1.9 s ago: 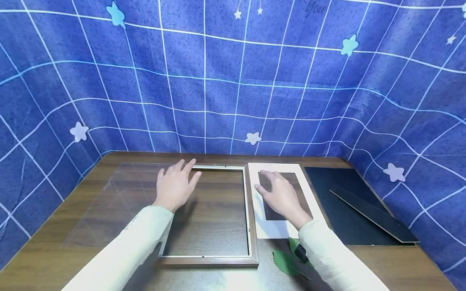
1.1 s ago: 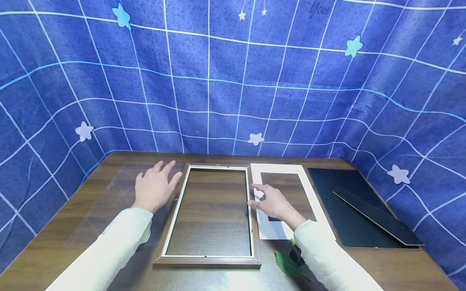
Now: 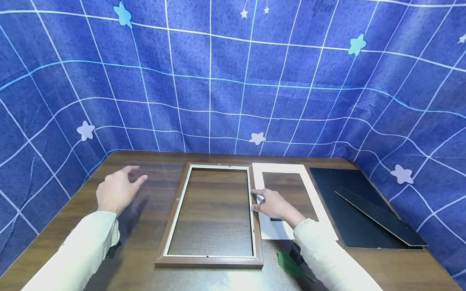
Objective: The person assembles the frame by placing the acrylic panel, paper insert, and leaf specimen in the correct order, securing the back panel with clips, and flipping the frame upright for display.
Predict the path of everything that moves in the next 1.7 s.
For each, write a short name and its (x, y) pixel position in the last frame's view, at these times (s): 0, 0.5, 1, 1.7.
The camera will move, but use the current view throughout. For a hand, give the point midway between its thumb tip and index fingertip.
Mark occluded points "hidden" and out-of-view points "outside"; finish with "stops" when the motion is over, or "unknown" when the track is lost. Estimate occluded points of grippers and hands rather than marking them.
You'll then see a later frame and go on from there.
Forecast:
left hand: (138, 173) (121, 181) (109, 190) (104, 202)

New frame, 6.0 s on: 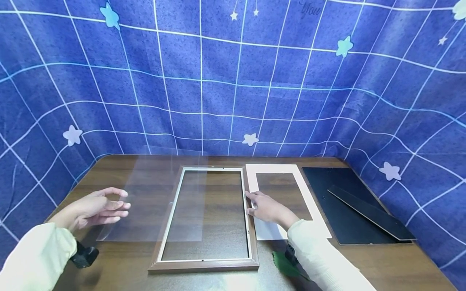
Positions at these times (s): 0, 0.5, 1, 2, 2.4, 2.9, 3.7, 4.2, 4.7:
clear acrylic panel: (162, 192) (184, 198) (196, 202) (207, 207) (208, 208) (209, 211) stops
left hand: (120, 201) (141, 207) (153, 210) (166, 212) (167, 214) (167, 215) (166, 220) (168, 217) (168, 215)

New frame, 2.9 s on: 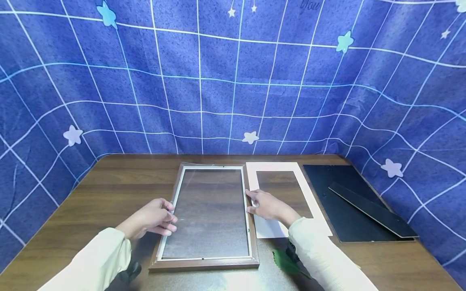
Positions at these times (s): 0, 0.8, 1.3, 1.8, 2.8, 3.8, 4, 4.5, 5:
right hand: (242, 200) (242, 200) (242, 200) (242, 199) (242, 199) (242, 199) (242, 199) (245, 194) (264, 187)

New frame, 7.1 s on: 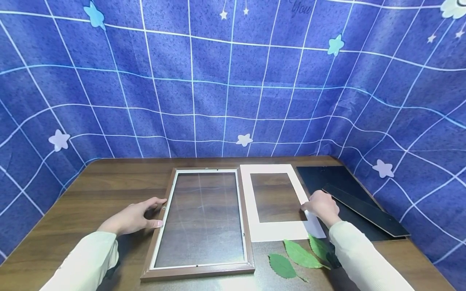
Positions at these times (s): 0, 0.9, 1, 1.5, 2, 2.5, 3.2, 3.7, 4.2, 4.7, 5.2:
white paper mat insert: (276, 197) (277, 195) (278, 194) (280, 192) (288, 186) (279, 185) (250, 193) (233, 200) (230, 197) (226, 190) (214, 201)
right hand: (302, 209) (306, 200) (307, 199) (309, 196) (318, 190) (308, 190) (280, 196) (263, 198) (259, 194) (257, 189) (244, 199)

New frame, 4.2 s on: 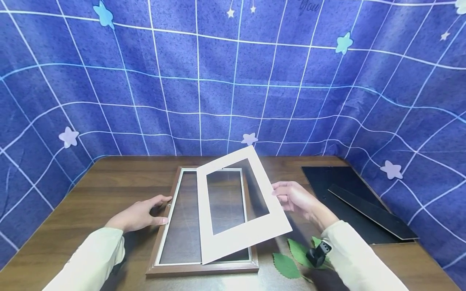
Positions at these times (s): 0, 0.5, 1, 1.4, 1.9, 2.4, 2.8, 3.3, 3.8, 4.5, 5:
white paper mat insert: (234, 196) (230, 189) (219, 199) (213, 203) (208, 206) (209, 208) (209, 209) (209, 209) (208, 209) (211, 206) (211, 206)
right hand: (264, 193) (262, 188) (249, 198) (243, 205) (239, 209) (241, 212) (242, 213) (235, 207) (234, 209) (238, 213) (236, 215)

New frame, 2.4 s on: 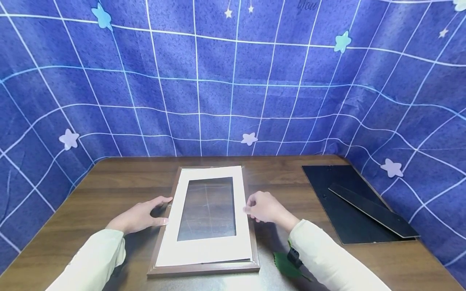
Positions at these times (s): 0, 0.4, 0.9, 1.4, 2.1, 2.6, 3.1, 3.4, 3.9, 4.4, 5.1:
right hand: (241, 212) (242, 213) (235, 207) (234, 209) (239, 213) (236, 215) (239, 215) (240, 213) (242, 211) (244, 209) (257, 201)

